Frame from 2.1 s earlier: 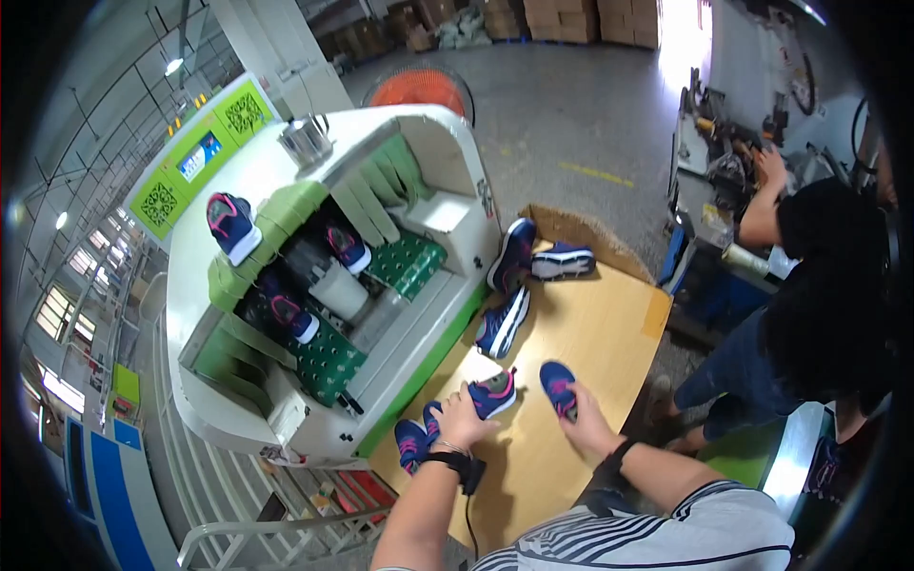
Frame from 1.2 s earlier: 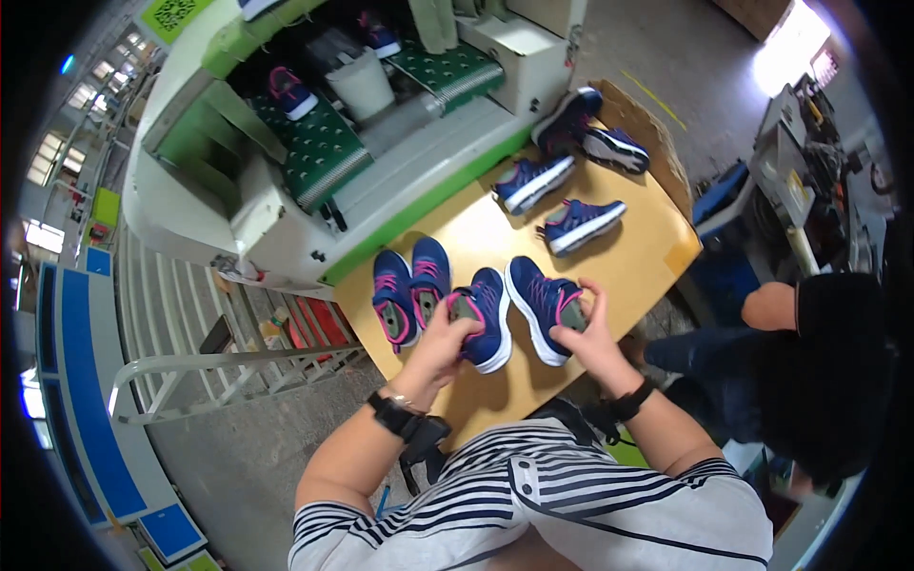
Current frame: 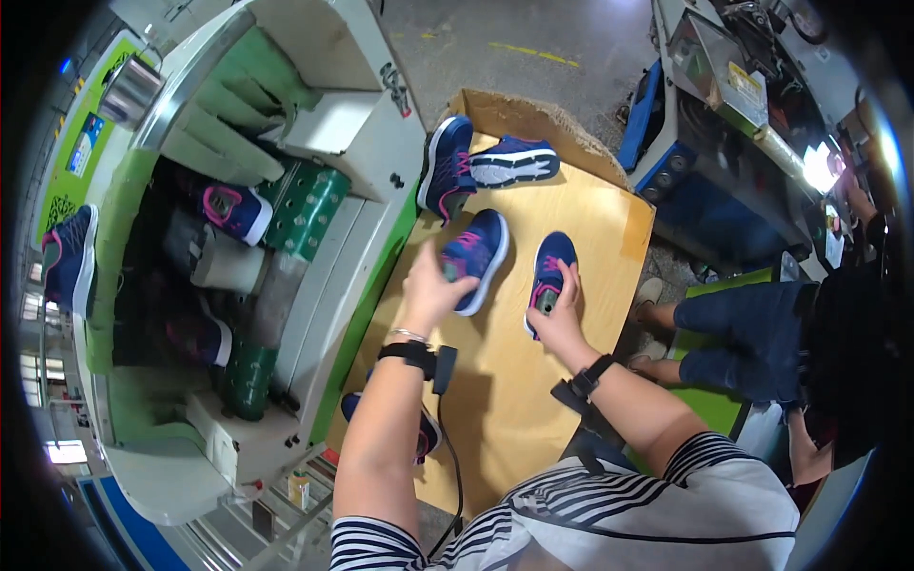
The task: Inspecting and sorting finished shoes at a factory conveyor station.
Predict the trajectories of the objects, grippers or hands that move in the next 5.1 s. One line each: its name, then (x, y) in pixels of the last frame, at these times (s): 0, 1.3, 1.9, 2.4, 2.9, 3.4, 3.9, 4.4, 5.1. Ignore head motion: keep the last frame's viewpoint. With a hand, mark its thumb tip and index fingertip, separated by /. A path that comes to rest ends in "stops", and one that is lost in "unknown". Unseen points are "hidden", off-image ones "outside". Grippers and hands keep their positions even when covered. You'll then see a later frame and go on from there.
navy and pink sneaker: (474, 260) (454, 444) stops
navy and pink sneaker: (550, 283) (476, 407) stops
navy and pink sneaker: (447, 168) (434, 233) (510, 386) (522, 386) (521, 345) (334, 250) (191, 202) stops
navy and pink sneaker: (514, 163) (514, 163) (514, 163) (514, 163) (514, 163) (514, 163) (514, 163) (492, 214) (515, 372)
navy and pink sneaker: hidden hidden hidden (416, 276) (416, 276) (218, 351) (154, 318) stops
left hand: (466, 273)/(436, 240) (406, 485)/(389, 472) (426, 437)/(390, 414) (431, 467)/(394, 449) (456, 303)/(423, 249) (247, 376)/(209, 357) (203, 365)/(165, 364) (398, 453)/(372, 430) (459, 443)/(431, 417)
right hand: (531, 310)/(567, 262) (446, 244)/(468, 207) (518, 391)/(520, 347) (533, 390)/(537, 348) (533, 377)/(540, 333) (382, 293)/(376, 201) (321, 190)/(325, 180) (517, 235)/(527, 193) (523, 392)/(536, 350)

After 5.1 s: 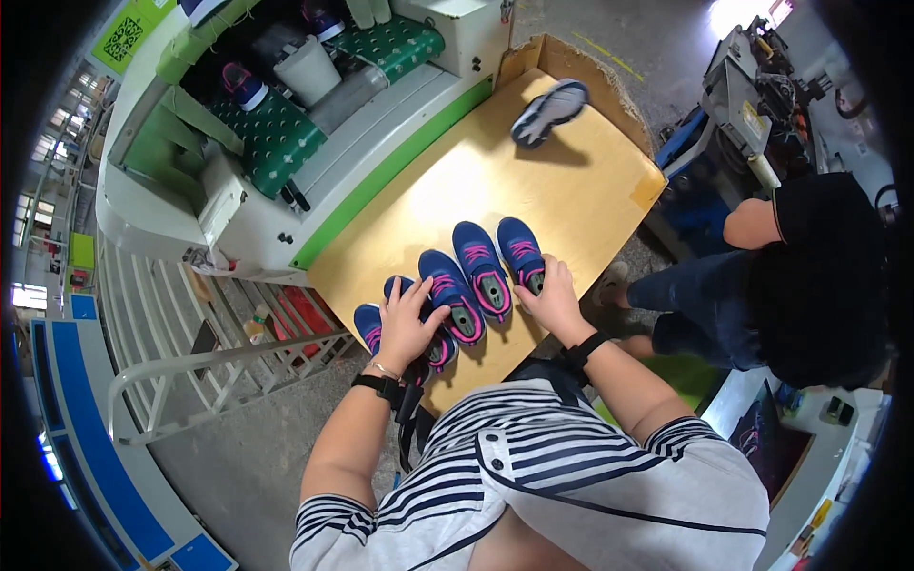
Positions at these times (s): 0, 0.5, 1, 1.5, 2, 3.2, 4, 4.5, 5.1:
navy and pink sneaker: (483, 268) (483, 268) (483, 268) (483, 268) (483, 268) (483, 268) (502, 269) (469, 278) hidden
navy and pink sneaker: (523, 257) (523, 272) (523, 272) (523, 272) (524, 268) (344, 286) (351, 270) hidden hidden
navy and pink sneaker: (550, 113) (550, 113) (475, 149) (555, 235) (554, 238) (358, 248) (379, 235) hidden hidden
navy and pink sneaker: hidden hidden hidden hidden hidden hidden (476, 140) (435, 165) hidden
left hand: (446, 312)/(429, 279) (445, 321)/(428, 289) (453, 327)/(432, 295) (450, 319)/(430, 287) (448, 334)/(435, 300) (458, 366)/(451, 350) (453, 252)/(453, 222) (433, 170)/(423, 158) (512, 217)/(506, 212)
right hand: (519, 290)/(544, 254) (515, 196)/(536, 158) (504, 173)/(509, 137) (554, 261)/(577, 233) (520, 289)/(543, 247) (354, 290)/(360, 242) (509, 289)/(518, 252) (503, 306)/(515, 275) (495, 457)/(506, 448)

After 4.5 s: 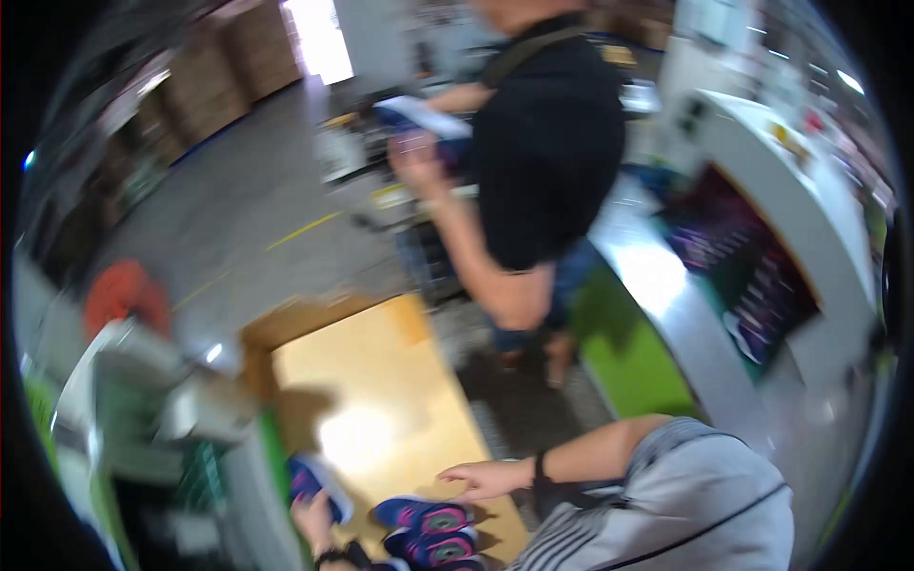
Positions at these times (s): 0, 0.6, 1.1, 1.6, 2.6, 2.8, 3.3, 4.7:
navy and pink sneaker: (320, 488) hidden hidden hidden hidden hidden hidden (353, 527)
blue stool with wooden seat: hidden (713, 569) outside outside (684, 569) stops
left hand: (323, 490)/(311, 487) (389, 457)/(385, 453) (542, 398)/(522, 390) (614, 414)/(591, 400) (668, 422)/(656, 399) (669, 424)/(659, 400) (674, 428)/(672, 402) (472, 542)/(449, 523)
right hand: (459, 501)/(439, 476) (604, 528)/(602, 515) outside (662, 563)/(660, 559) outside outside outside (667, 566)/(667, 563)

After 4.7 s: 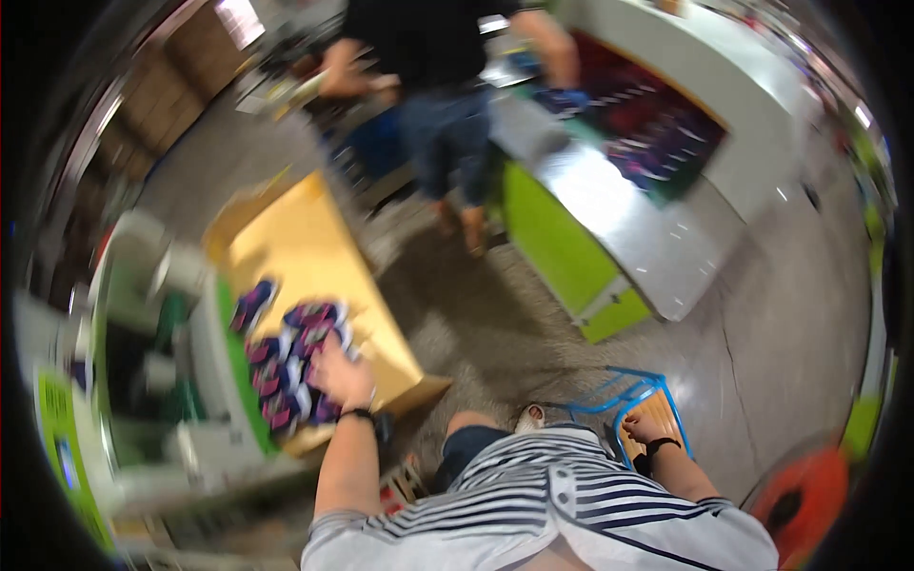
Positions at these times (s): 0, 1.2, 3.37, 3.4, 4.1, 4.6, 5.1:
navy and pink sneaker: hidden hidden (218, 289) (218, 289) (253, 346) (296, 389) (300, 392)
blue stool with wooden seat: (647, 425) hidden hidden hidden (587, 491) stops
left hand: (355, 360)/(329, 336) (357, 375)/(328, 371) (263, 390)/(233, 384) (284, 398)/(254, 386) (308, 444)/(306, 438) (310, 400)/(309, 393) (310, 408)/(310, 399)
right hand: (621, 426)/(623, 425) (277, 284)/(259, 283) (252, 354)/(236, 360) (271, 354)/(256, 362) (286, 312)/(274, 317) (322, 344)/(300, 360) (324, 349)/(299, 367)

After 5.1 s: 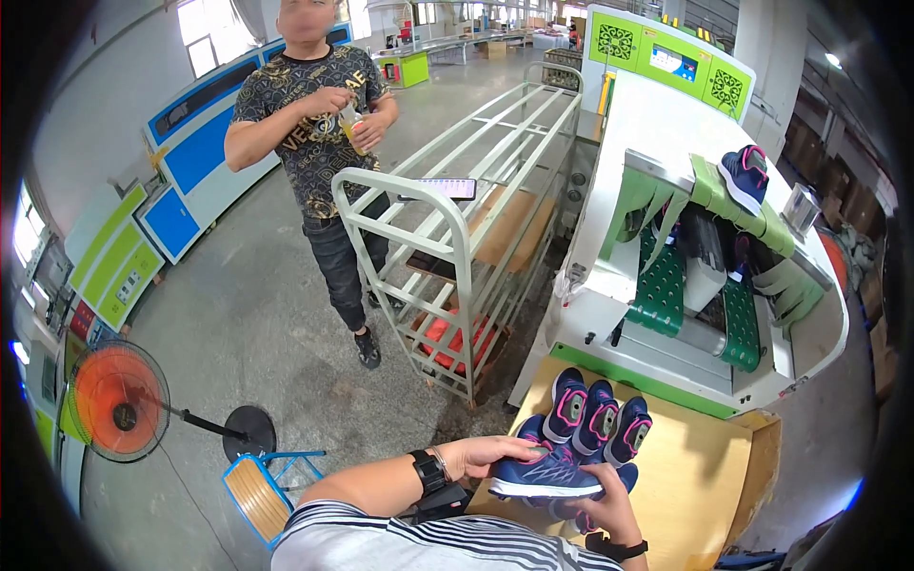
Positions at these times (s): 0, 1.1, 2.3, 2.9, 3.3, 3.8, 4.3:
navy and pink sneaker: (624, 478) (612, 491) hidden (746, 261) (746, 261) (746, 261) hidden
navy and pink sneaker: (627, 431) (627, 431) (627, 431) (603, 408) (617, 392) (670, 267) (684, 265)
navy and pink sneaker: (547, 475) (563, 414) (672, 226) stops
navy and pink sneaker: hidden hidden (660, 434) (637, 422) (643, 425) (753, 310) (732, 294)
left hand: (540, 455)/(553, 452) (524, 419)/(534, 395) (593, 436)/(606, 428) (610, 446)/(600, 380) (624, 408)/(620, 360) (682, 270)/(657, 238) (552, 455)/(578, 430)
right hand: (568, 504)/(582, 470) (585, 506)/(627, 490) (645, 439)/(666, 431) (658, 431)/(668, 419) (646, 429)/(654, 425) (750, 313)/(771, 305) (608, 439)/(631, 416)

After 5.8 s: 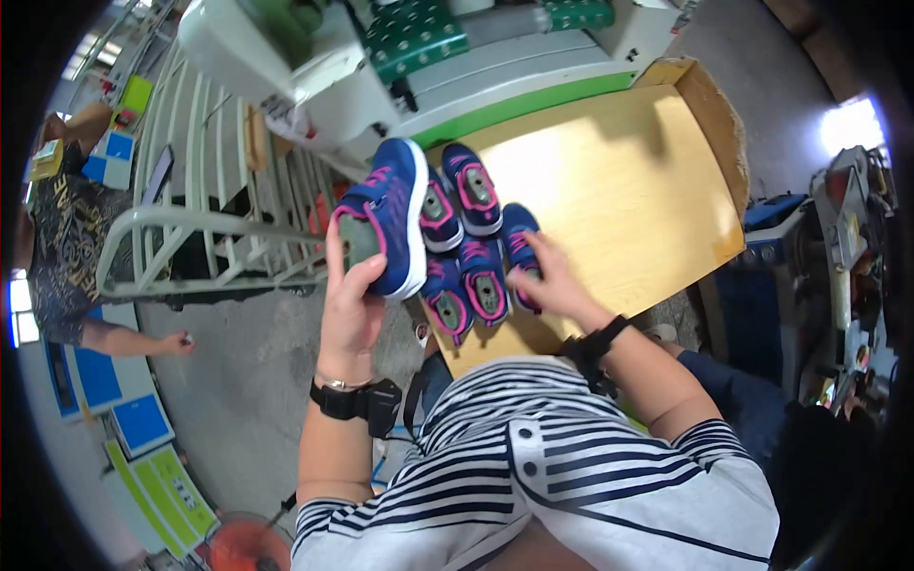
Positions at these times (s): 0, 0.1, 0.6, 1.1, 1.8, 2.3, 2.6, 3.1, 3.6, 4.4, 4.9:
navy and pink sneaker: (523, 254) (524, 259) (572, 20) outside outside outside outside outside outside hidden hidden
navy and pink sneaker: (383, 221) (400, 218) (392, 18) outside outside outside outside outside outside hidden hidden
navy and pink sneaker: hidden hidden hidden hidden hidden (634, 119) (634, 119) (616, 130) (571, 186) (501, 194) (501, 194)
left hand: (379, 262)/(357, 206) (392, 259)/(365, 205) (407, 33)/(356, 14) (479, 167)/(462, 118) (477, 286)/(471, 246) (468, 285)/(462, 254) (473, 281)/(462, 255) (481, 288)/(466, 262) (487, 277)/(471, 252) (519, 313)/(522, 288) (526, 320)/(523, 301)
right hand: (515, 280)/(529, 234) (515, 294)/(536, 245) (581, 53)/(604, 18) (496, 69)/(508, 32) (465, 305)/(451, 262) (457, 304)/(451, 264) (565, 138)/(570, 117) (604, 153)/(637, 140) (565, 207)/(594, 173) (530, 337)/(550, 297) (511, 361)/(545, 330)

